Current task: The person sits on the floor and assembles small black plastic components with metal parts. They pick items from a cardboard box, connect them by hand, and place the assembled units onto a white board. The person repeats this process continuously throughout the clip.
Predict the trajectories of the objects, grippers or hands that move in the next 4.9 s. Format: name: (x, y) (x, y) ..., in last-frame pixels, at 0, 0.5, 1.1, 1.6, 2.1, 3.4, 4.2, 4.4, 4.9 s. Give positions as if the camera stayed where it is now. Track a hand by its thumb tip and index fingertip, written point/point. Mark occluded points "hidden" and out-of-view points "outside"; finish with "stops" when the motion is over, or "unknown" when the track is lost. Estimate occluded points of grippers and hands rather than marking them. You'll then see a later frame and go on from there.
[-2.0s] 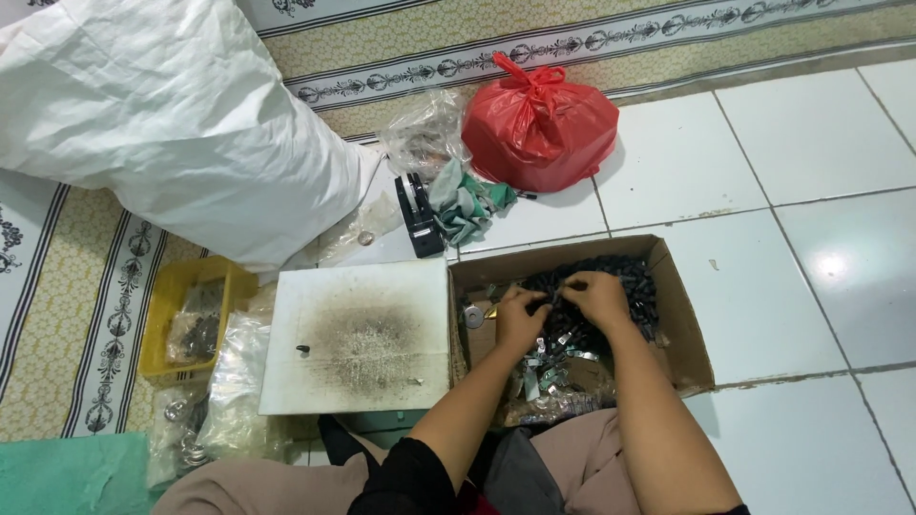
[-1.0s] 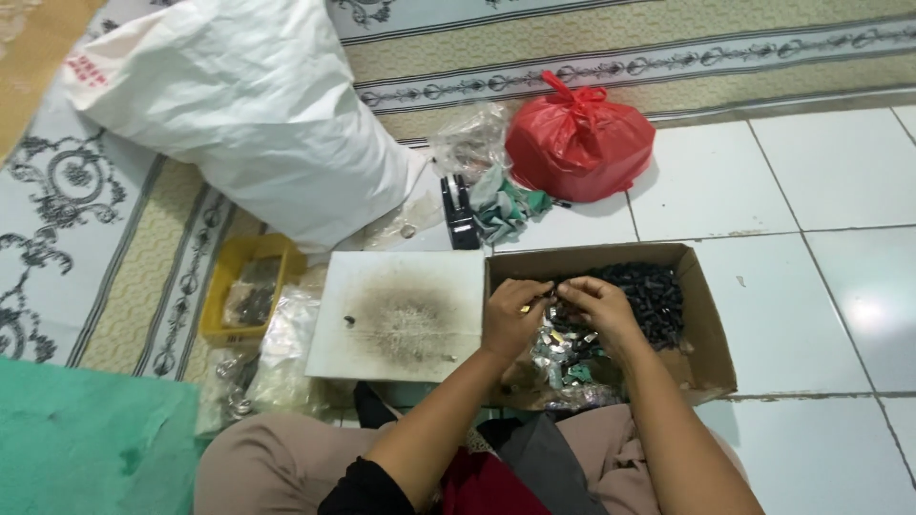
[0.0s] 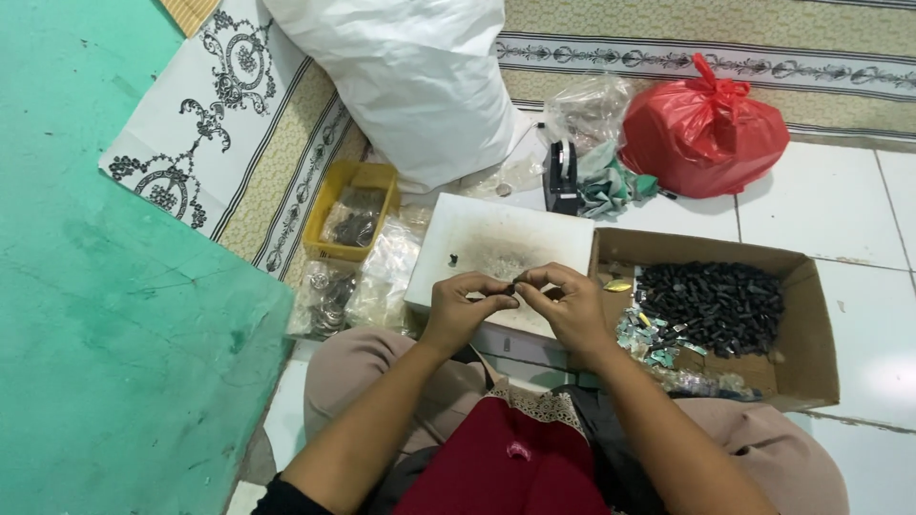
small black plastic component: (515, 285) (474, 261) (459, 234) (457, 251) stops
small black plastic component: hidden hidden hidden hidden hidden (693, 294) (689, 275) (671, 277) (598, 282)
left hand: (515, 299)/(509, 282) (473, 267)/(470, 256) (439, 244)/(431, 223) (436, 240)/(432, 223) (438, 239)/(433, 222) (677, 299)/(672, 285) (689, 275)/(685, 262) (668, 278)/(660, 268) (595, 285)/(592, 268)
right hand: (517, 286)/(521, 281) (472, 258)/(475, 253) (463, 231)/(464, 226) (461, 244)/(459, 241) (476, 244)/(469, 234) (695, 305)/(689, 294) (679, 284)/(688, 277) (668, 289)/(673, 276) (602, 280)/(600, 279)

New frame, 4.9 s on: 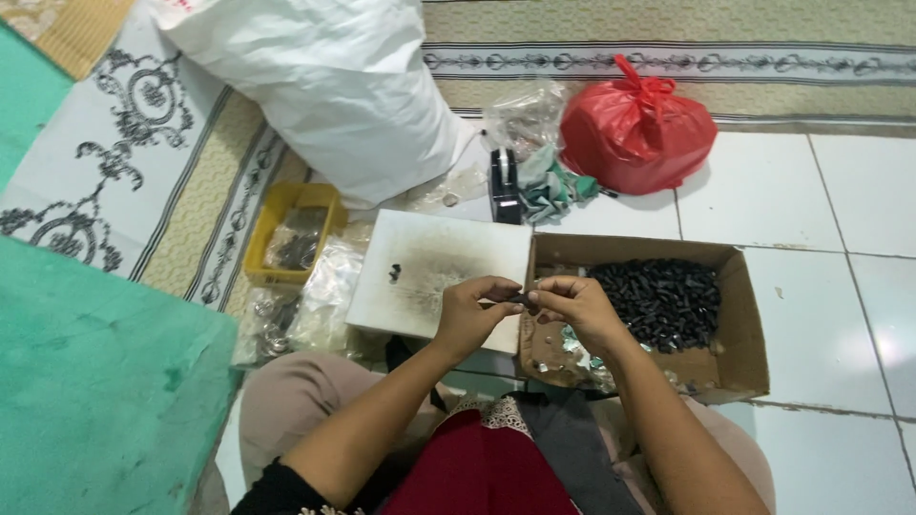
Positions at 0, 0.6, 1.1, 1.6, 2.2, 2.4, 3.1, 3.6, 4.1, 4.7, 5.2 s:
small black plastic component: (525, 299) (447, 295) (434, 272) (418, 262) (399, 256) (398, 260) (394, 248) (394, 243) (397, 260) stops
small metal part: (517, 299) (440, 297) (419, 278) (412, 266) (392, 259) (392, 263) hidden hidden hidden hidden hidden
left hand: (521, 303)/(517, 286) (440, 303)/(440, 289) (417, 286)/(418, 272) (413, 272)/(413, 262) (397, 263)/(398, 255) (398, 266)/(399, 258) (385, 254)/(387, 246) (377, 250)/(377, 234) (372, 243)/(377, 237) (372, 242)/(374, 236) (471, 281)/(472, 262)
right hand: (529, 296)/(529, 295) (443, 301)/(450, 295) (436, 273)/(437, 269) (414, 263)/(418, 259) (392, 257)/(393, 252) (392, 262)/(393, 256) (394, 249)/(397, 246) (395, 241)/(398, 234) (401, 258)/(399, 251) (426, 256)/(420, 249) (650, 290)/(649, 280)

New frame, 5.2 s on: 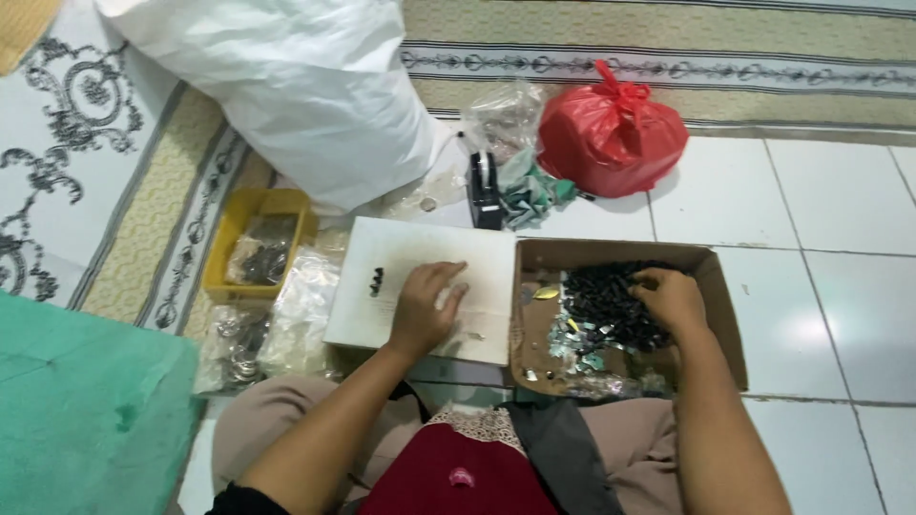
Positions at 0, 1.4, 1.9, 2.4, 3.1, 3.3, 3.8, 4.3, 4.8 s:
small black plastic component: hidden (612, 285) (524, 301) (474, 312) (476, 292) (459, 296) (449, 292) (444, 291) (408, 261)
small metal part: hidden (614, 280) (521, 303) (467, 316) (448, 306) (450, 303) (442, 297) hidden hidden
left hand: (465, 286)/(466, 266) (620, 287)/(614, 276) (524, 310)/(522, 299) (468, 322)/(462, 311) (454, 317)/(444, 302) (456, 314)/(446, 300) (451, 302)/(442, 295) (449, 301)/(440, 294) (407, 269)/(402, 259)
right hand: (637, 287)/(635, 277) (613, 279)/(600, 288) (523, 298)/(525, 290) (476, 312)/(476, 311) (475, 294)/(475, 289) (459, 296)/(460, 291) (445, 292)/(448, 285) (445, 290)/(442, 283) (408, 263)/(411, 255)

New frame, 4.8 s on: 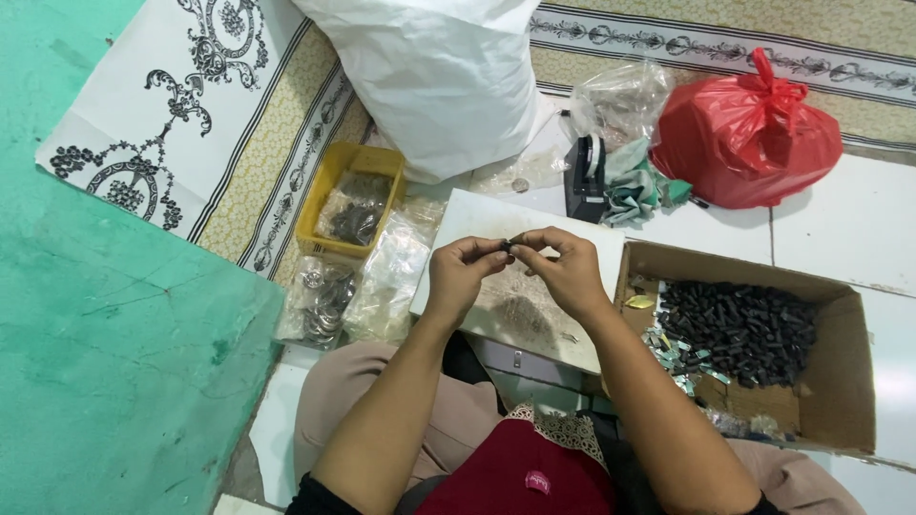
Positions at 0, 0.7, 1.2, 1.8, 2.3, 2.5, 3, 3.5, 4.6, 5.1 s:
small black plastic component: (508, 246) (475, 243) (477, 243) (473, 241) stops
small black plastic component: hidden hidden hidden hidden hidden hidden hidden hidden (723, 313) (612, 334)
small metal part: hidden hidden hidden hidden hidden hidden hidden hidden (711, 319) (605, 336)
left hand: (510, 255)/(506, 243) (458, 222)/(460, 218) (460, 224)/(462, 218) (501, 227)/(498, 210) (665, 319)/(673, 306) (691, 344)/(696, 335) (714, 342)/(715, 328) (694, 329)/(699, 322) (708, 323)/(716, 312) (610, 340)/(608, 335)
right hand: (513, 249)/(516, 241) (484, 241)/(484, 237) (486, 244)/(484, 238) (586, 269)/(582, 257) (753, 341)/(757, 330) (733, 339)/(734, 325) (728, 340)/(721, 321) (760, 339)/(742, 321) (721, 326)/(727, 297) (619, 340)/(611, 331)

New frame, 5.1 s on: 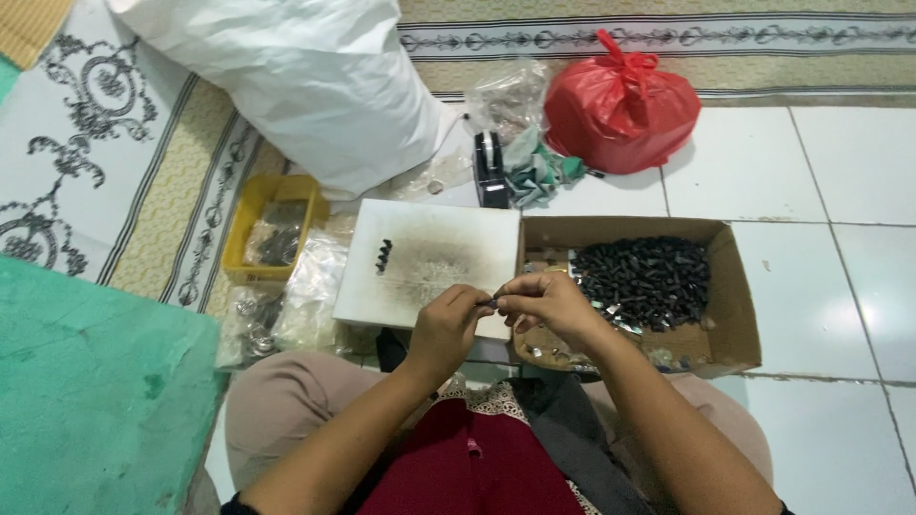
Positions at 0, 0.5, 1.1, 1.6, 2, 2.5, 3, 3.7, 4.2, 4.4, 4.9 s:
small black plastic component: (494, 300) (435, 291) (418, 274) (410, 274) (391, 240) (362, 222) (383, 232) stops
small metal part: (487, 303) (428, 296) (417, 280) hidden hidden hidden hidden hidden hidden hidden hidden
left hand: (491, 306)/(489, 302) (425, 297)/(430, 295) (412, 280)/(416, 275) (409, 279)/(412, 275) (380, 243)/(385, 235) (356, 228)/(353, 204) (345, 219)/(347, 209) (354, 214)/(359, 209) (350, 213)/(356, 209) (331, 213)/(331, 206) (427, 255)/(426, 234)
right hand: (499, 305)/(496, 299) (437, 292)/(440, 289) (421, 271)/(420, 268) (412, 277)/(412, 272) (398, 245)/(403, 231) (370, 227)/(374, 218) (389, 234)/(390, 226) (388, 237)/(390, 231) (400, 235)/(398, 227) (434, 239)/(431, 229) (641, 275)/(648, 265)

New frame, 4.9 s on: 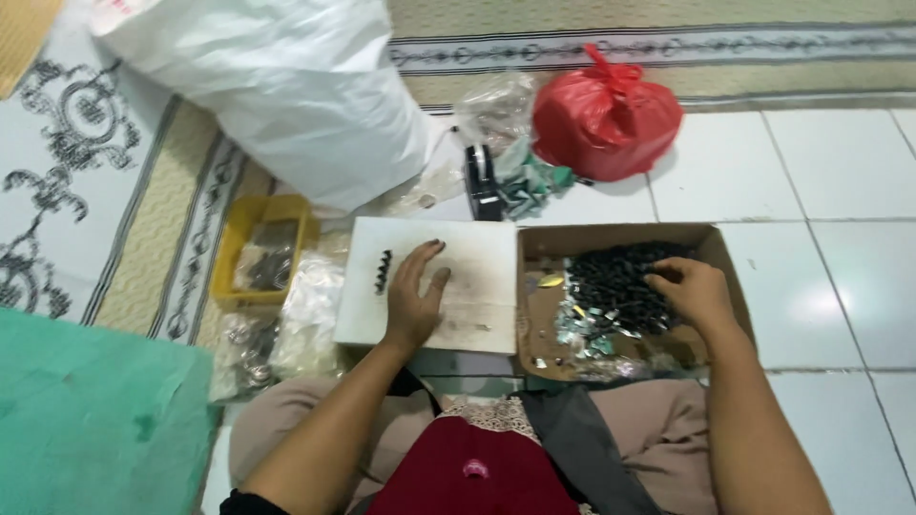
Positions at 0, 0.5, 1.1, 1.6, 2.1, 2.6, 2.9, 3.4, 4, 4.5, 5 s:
small black plastic component: hidden hidden hidden (634, 282) (607, 279) (549, 298) (516, 304) (467, 307) (437, 306) (407, 288) (389, 281)
small metal part: hidden hidden hidden (620, 283) (588, 290) (541, 300) (509, 307) (463, 311) hidden hidden hidden
left hand: (445, 268)/(442, 246) (616, 305)/(620, 296) (618, 298)/(613, 294) (621, 282)/(616, 282) (595, 286)/(610, 272) (543, 301)/(540, 297) (514, 311)/(508, 305) (465, 315)/(461, 309) (437, 312)/(434, 304) (401, 294)/(403, 288) (389, 300)/(368, 292)
right hand: (653, 278)/(657, 267) (645, 297)/(641, 286) (660, 287)/(654, 297) (637, 281)/(639, 275) (612, 283)/(607, 278) (554, 298)/(556, 290) (518, 305)/(520, 299) (471, 305)/(474, 300) (440, 309)/(440, 305) (409, 294)/(412, 285) (392, 280)/(392, 275)

